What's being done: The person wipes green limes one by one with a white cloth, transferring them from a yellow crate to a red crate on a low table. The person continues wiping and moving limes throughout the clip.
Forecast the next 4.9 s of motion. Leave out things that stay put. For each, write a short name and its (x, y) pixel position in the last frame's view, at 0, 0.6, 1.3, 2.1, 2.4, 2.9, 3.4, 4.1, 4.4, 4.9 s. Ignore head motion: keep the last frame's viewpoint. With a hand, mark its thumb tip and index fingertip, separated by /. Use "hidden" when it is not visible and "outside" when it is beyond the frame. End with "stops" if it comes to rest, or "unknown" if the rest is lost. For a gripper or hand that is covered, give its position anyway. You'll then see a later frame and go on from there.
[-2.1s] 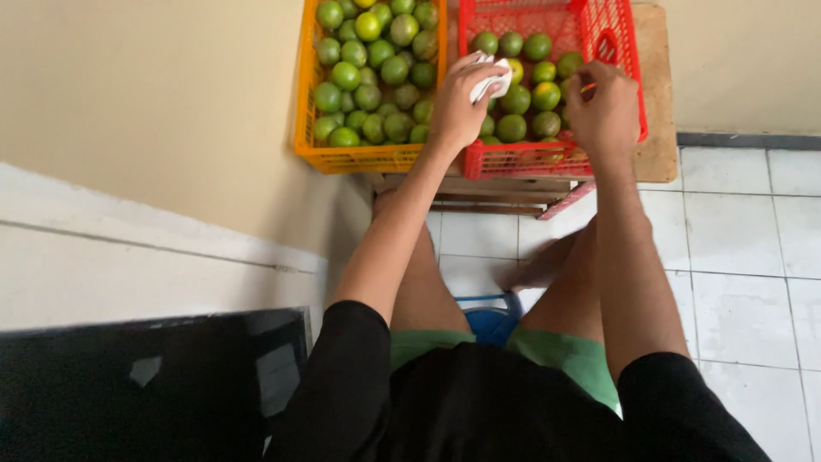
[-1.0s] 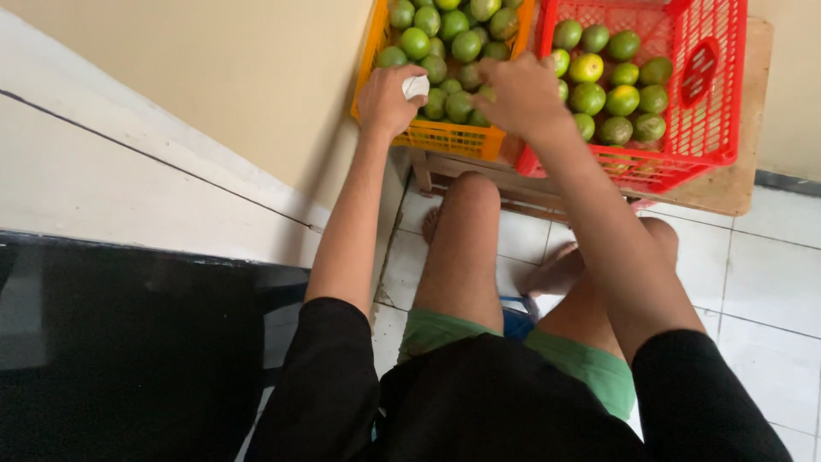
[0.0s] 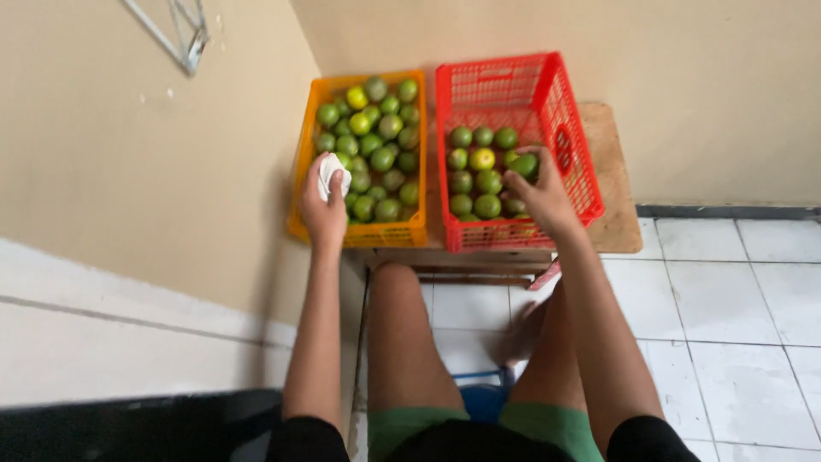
white cloth: (333, 176) (515, 158) (514, 160) (512, 160) (512, 154) (510, 152) (504, 151) (500, 150) (499, 148) (492, 148)
green lime: (525, 166) (519, 174) (519, 173) (524, 176) (523, 169) (517, 168) (509, 167) (505, 166) (512, 156) (518, 154)
left hand: (336, 171)/(324, 152) (525, 168)/(525, 134) (528, 169)/(523, 136) (525, 171)/(518, 141) (523, 164)/(509, 125) (518, 156)/(516, 120) (514, 152)/(508, 123) (510, 148)/(503, 125) (505, 149)/(503, 124) (491, 167)/(496, 119)
right hand: (508, 173)/(521, 149) (494, 171)/(519, 139) (513, 177)/(534, 145) (499, 170)/(518, 153) (509, 173)/(510, 157) (506, 182)/(511, 140) (500, 180)/(508, 133) (500, 177)/(504, 138) (509, 167)/(513, 133) (529, 157)/(527, 127)

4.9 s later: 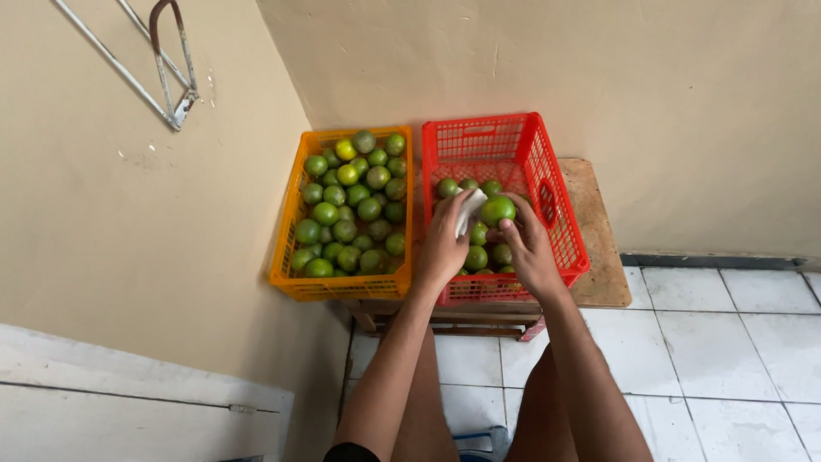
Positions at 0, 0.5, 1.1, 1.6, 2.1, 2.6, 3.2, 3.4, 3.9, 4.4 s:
left hand: (469, 228)/(473, 185) (463, 206)/(454, 181) (481, 208)/(475, 186) (482, 209)/(479, 184) (482, 209)/(478, 184) (482, 210)/(479, 186) (483, 211)/(480, 186) (482, 212)/(479, 188) (482, 214)/(477, 189) (484, 218)/(484, 192)
right hand: (505, 221)/(502, 192) (504, 214)/(508, 189) (481, 227)/(485, 200) (483, 227)/(490, 200) (484, 227)/(490, 200) (482, 228)/(489, 202) (484, 229)/(491, 204) (483, 232)/(492, 205) stops

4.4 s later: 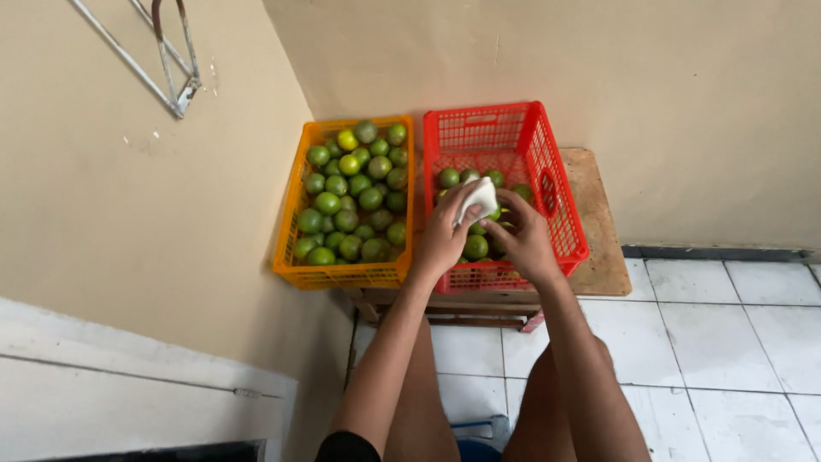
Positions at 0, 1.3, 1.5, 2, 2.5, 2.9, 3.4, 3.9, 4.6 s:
white cloth: (478, 200) (469, 190) (475, 198) (474, 200) (470, 195) (476, 206) (496, 219) (480, 220) (483, 220)
green lime: (491, 210) (488, 209) (493, 205) (492, 208) (485, 224) (491, 215) (502, 233) (490, 228) (483, 222)
left hand: (483, 205)/(483, 180) (469, 193)/(468, 174) (477, 204)/(480, 177) (479, 203)/(480, 183) (471, 202)/(470, 183) (474, 213)/(483, 184) (497, 228)/(512, 206) (473, 224)/(490, 203) (480, 225)/(501, 210)

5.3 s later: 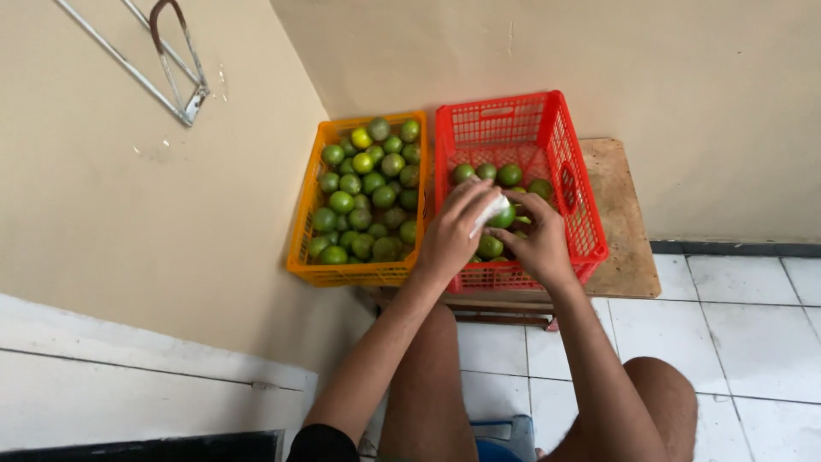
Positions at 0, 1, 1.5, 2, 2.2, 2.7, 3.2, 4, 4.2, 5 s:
white cloth: (490, 212) (487, 215) (496, 214) (502, 221) (504, 222) (487, 219) (494, 211) (513, 205) (512, 208) (503, 201)
green lime: (502, 214) (494, 226) (496, 229) (502, 221) (505, 218) (511, 210) (514, 203) hidden hidden (520, 196)
left hand: (478, 214)/(501, 192) (480, 214)/(506, 196) (487, 212)/(509, 206) (509, 236)/(517, 237) (501, 220)/(507, 225) (496, 207)/(503, 190) (491, 210)/(497, 184) (515, 226)/(540, 231) (500, 224)/(530, 213) (504, 213)/(523, 196)
right hand: (490, 234)/(503, 194) (482, 244)/(490, 213) (485, 243)/(493, 212) (499, 243)/(507, 221) (492, 241)/(505, 218) (495, 228)/(515, 189) (502, 216)/(516, 185) (508, 231)/(512, 201) (503, 225)/(501, 194) (515, 214)/(521, 173)

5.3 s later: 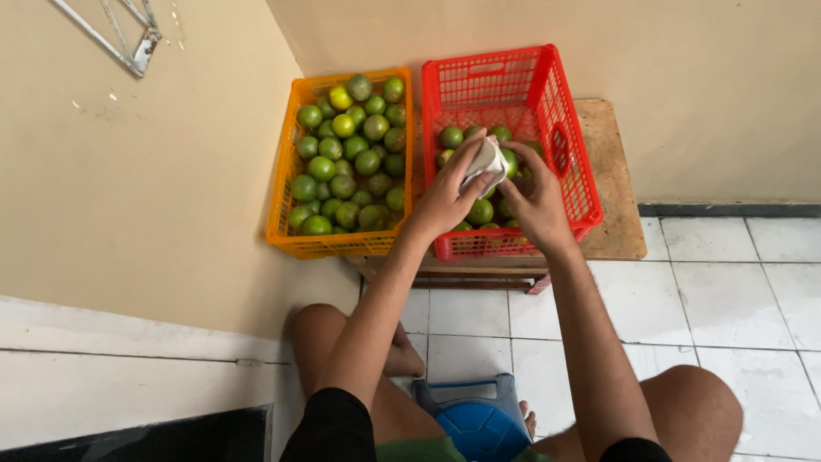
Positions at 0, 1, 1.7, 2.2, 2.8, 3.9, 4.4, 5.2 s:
white cloth: (485, 166) (492, 164) (501, 172) (504, 195) (494, 185) (478, 188) (505, 206) (475, 199)
green lime: (505, 163) (509, 163) hidden hidden (513, 187) (510, 177) (516, 154) (526, 119)
left hand: (494, 173)/(490, 131) (497, 179)/(498, 142) (488, 178)/(515, 164) (480, 188)/(528, 156) (471, 193)/(506, 143) (491, 171)/(494, 168) (480, 207)/(517, 170) (462, 203)/(477, 178)
right hand: (493, 185)/(499, 142) (495, 185)/(517, 146) (487, 198)/(503, 164) (475, 204)/(493, 158) (486, 199)/(495, 162) (492, 192)/(512, 155) (490, 202)/(507, 168) (510, 123)/(511, 114)

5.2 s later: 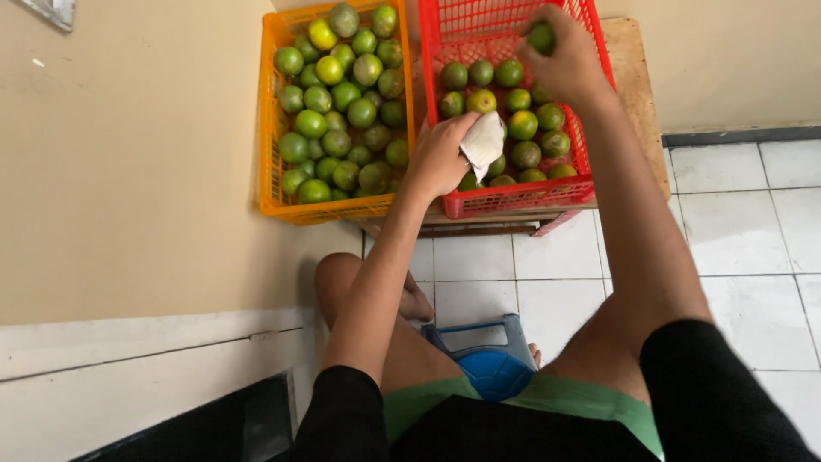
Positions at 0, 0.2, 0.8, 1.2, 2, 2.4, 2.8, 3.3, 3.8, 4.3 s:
white cloth: (482, 144) (484, 145) (474, 148) (459, 131) (448, 119) (450, 121) (447, 122) (466, 155) (463, 181) (464, 170)
green lime: (543, 38) (518, 79) (533, 59) (529, 71) (529, 74) (529, 73) (526, 73) (520, 76) stops
left hand: (468, 150)/(484, 117) (471, 154)/(486, 115) (464, 156)/(473, 113) (452, 141)/(458, 99) (453, 128)/(448, 94) (443, 136)/(448, 96) (447, 136)/(448, 98) (444, 147)/(459, 137) (448, 164)/(452, 170) (444, 154)/(457, 157)
right hand: (523, 46)/(524, 34) (515, 100)/(502, 78) (519, 65)/(526, 46) (538, 80)/(524, 56) (531, 86)/(523, 85) (533, 73)/(529, 68) (521, 78)/(541, 73) (524, 79)/(529, 64) (521, 94)/(514, 83) (511, 85)/(526, 63)

